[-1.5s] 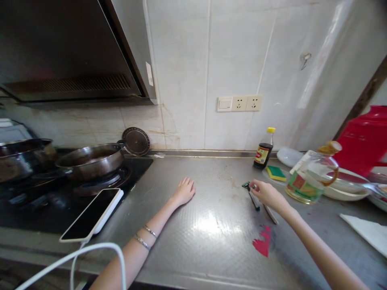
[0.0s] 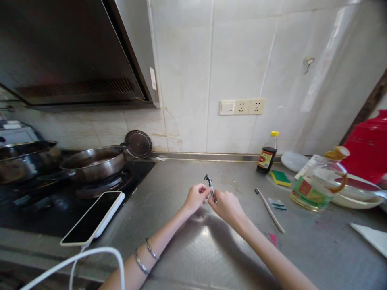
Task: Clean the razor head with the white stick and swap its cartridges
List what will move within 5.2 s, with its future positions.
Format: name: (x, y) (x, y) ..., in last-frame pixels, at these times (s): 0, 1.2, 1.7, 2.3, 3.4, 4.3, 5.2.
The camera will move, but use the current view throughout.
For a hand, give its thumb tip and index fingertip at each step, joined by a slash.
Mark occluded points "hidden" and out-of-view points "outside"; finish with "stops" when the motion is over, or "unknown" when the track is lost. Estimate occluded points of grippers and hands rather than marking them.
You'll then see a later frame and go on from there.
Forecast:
black and silver razor handle: (212, 190) (201, 194) (201, 195) (202, 193) (204, 196) stops
white toothbrush-like stick: (269, 209) (269, 209) (269, 209) hidden (269, 207) (219, 198) (212, 200)
green razor cartridge: (206, 176) (199, 184) stops
left hand: (211, 188)/(208, 194) (202, 191)/(200, 195) (204, 193)/(201, 196) (204, 196)/(198, 201) (199, 187)/(195, 195) (219, 192)/(216, 197) (213, 191)/(210, 191)
right hand: (212, 196)/(216, 201) (215, 194)/(219, 203) (215, 195)/(219, 204) (243, 185)/(244, 192) (272, 216)/(278, 226) (223, 209)/(227, 215) (262, 201)/(258, 199)

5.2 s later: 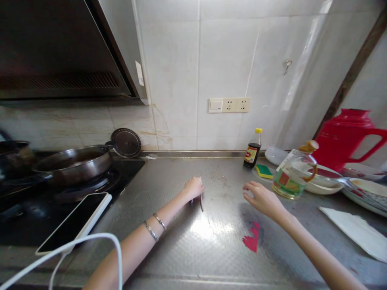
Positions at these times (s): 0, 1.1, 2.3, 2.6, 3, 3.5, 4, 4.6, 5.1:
black and silver razor handle: (192, 200) (192, 200) (192, 200) (192, 200) (192, 200) (192, 188) (192, 186) (192, 175) (198, 178)
clear pack of razor cartridges: hidden (228, 184) (211, 187) stops
green razor cartridge: (190, 180) (190, 180) (190, 180) (190, 180) (190, 180) (191, 180) (190, 180) (191, 165) (199, 167)
left hand: (202, 186)/(200, 187) (184, 182)/(184, 188) (177, 180)/(174, 174) (177, 181)/(175, 176) (177, 181)/(175, 176) (191, 187)/(186, 190) (193, 193)/(189, 197) (192, 179)/(190, 187) (199, 184)/(197, 193)
right hand: (246, 193)/(243, 192) (230, 190)/(223, 174) (236, 180)/(235, 175) (235, 182)/(234, 178) (235, 181)/(234, 178) (235, 181)/(234, 179) (235, 181)/(234, 179) (219, 173)/(215, 171) (198, 169)/(195, 175)

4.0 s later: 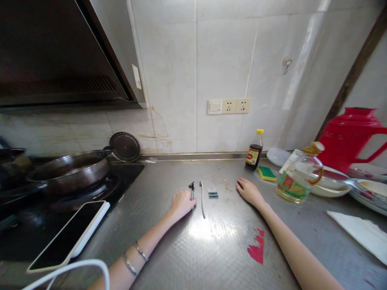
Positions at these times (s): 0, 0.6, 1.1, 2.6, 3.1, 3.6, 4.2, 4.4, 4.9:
black and silver razor handle: (192, 195) (191, 184) (198, 188) (208, 192) (212, 180) (205, 183) (195, 177) (196, 177) (200, 190)
white toothbrush-like stick: (202, 200) (202, 200) (202, 200) (202, 200) (202, 200) (202, 200) (202, 192) (201, 191) (223, 173)
green razor cartridge: (191, 184) (191, 170) (200, 172) (193, 193) (193, 193) (193, 193) (193, 193) (193, 193) hidden
left hand: (194, 200)/(190, 203) (192, 185)/(191, 194) (200, 191)/(198, 199) (189, 173)/(197, 177) (201, 181)/(202, 179) (208, 186)/(207, 184) (199, 178)/(198, 178) (199, 179)/(198, 179) (205, 195)/(203, 193)
right hand: (237, 185)/(236, 182) (221, 177)/(217, 175) (199, 175)/(195, 181) (205, 179)/(202, 185) (209, 176)/(208, 175) (211, 176)/(209, 172) (202, 200)/(201, 192) (203, 199)/(201, 192) (232, 183)/(224, 175)

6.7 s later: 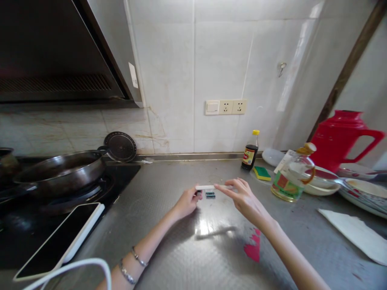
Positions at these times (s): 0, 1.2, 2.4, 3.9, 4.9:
right hand: (240, 194)/(218, 185) (237, 192)/(222, 185) (230, 193)/(216, 187) (234, 195)/(219, 187) (237, 191)/(219, 183)

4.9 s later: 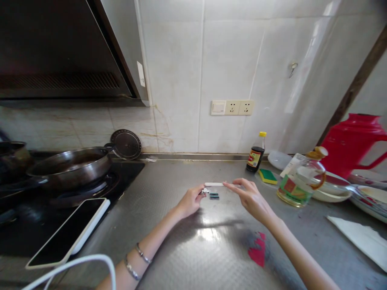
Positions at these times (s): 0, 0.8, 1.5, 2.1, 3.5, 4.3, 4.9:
black and silver razor handle: (202, 193) (202, 200) (197, 193) (201, 194) (198, 195) (205, 202) (203, 199)
white toothbrush-like stick: (221, 184) (220, 182) (216, 184) (224, 191) (214, 193) (213, 201) (214, 201)
left hand: (205, 195)/(208, 194) (209, 202)/(204, 196) (201, 196)/(202, 195) (204, 200)/(205, 201) (203, 197)/(203, 200) (211, 206)/(211, 195) (210, 202)/(208, 194)
right hand: (243, 193)/(224, 184) (232, 190)/(223, 181) (233, 189)/(221, 183) (239, 197)/(227, 190) (230, 197)/(219, 190) (215, 215)/(213, 198) (216, 214)/(217, 198)

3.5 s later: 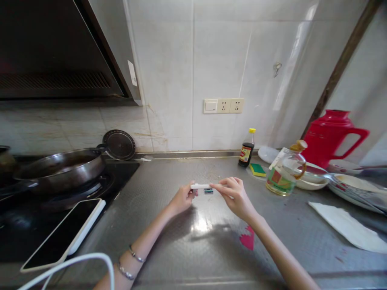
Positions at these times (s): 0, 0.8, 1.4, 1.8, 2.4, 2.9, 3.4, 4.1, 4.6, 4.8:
black and silver razor handle: (192, 190) (199, 195) (197, 193) (196, 192) (198, 194) (196, 190) (195, 188) (196, 189) (195, 193) (194, 194)
white toothbrush-like stick: (207, 186) (206, 194) (207, 194) (204, 196) (212, 191) (211, 189) (207, 189) (209, 190) (217, 178) (211, 172)
left hand: (197, 192)/(197, 194) (205, 199)/(204, 189) (203, 195)/(202, 188) (202, 194)/(201, 187) (203, 195)/(202, 189) (200, 195)/(201, 186) (199, 193)/(200, 182) (201, 193)/(202, 184) (200, 192)/(198, 186) (199, 193)/(198, 188)
right hand: (221, 189)/(211, 184) (208, 206)/(207, 192) (209, 205)/(210, 191) (207, 209)/(206, 195) (213, 208)/(212, 191) (213, 206)/(212, 189) (210, 206)/(210, 189) (210, 209)/(211, 192) (220, 192)/(217, 179) (216, 179)/(210, 173)

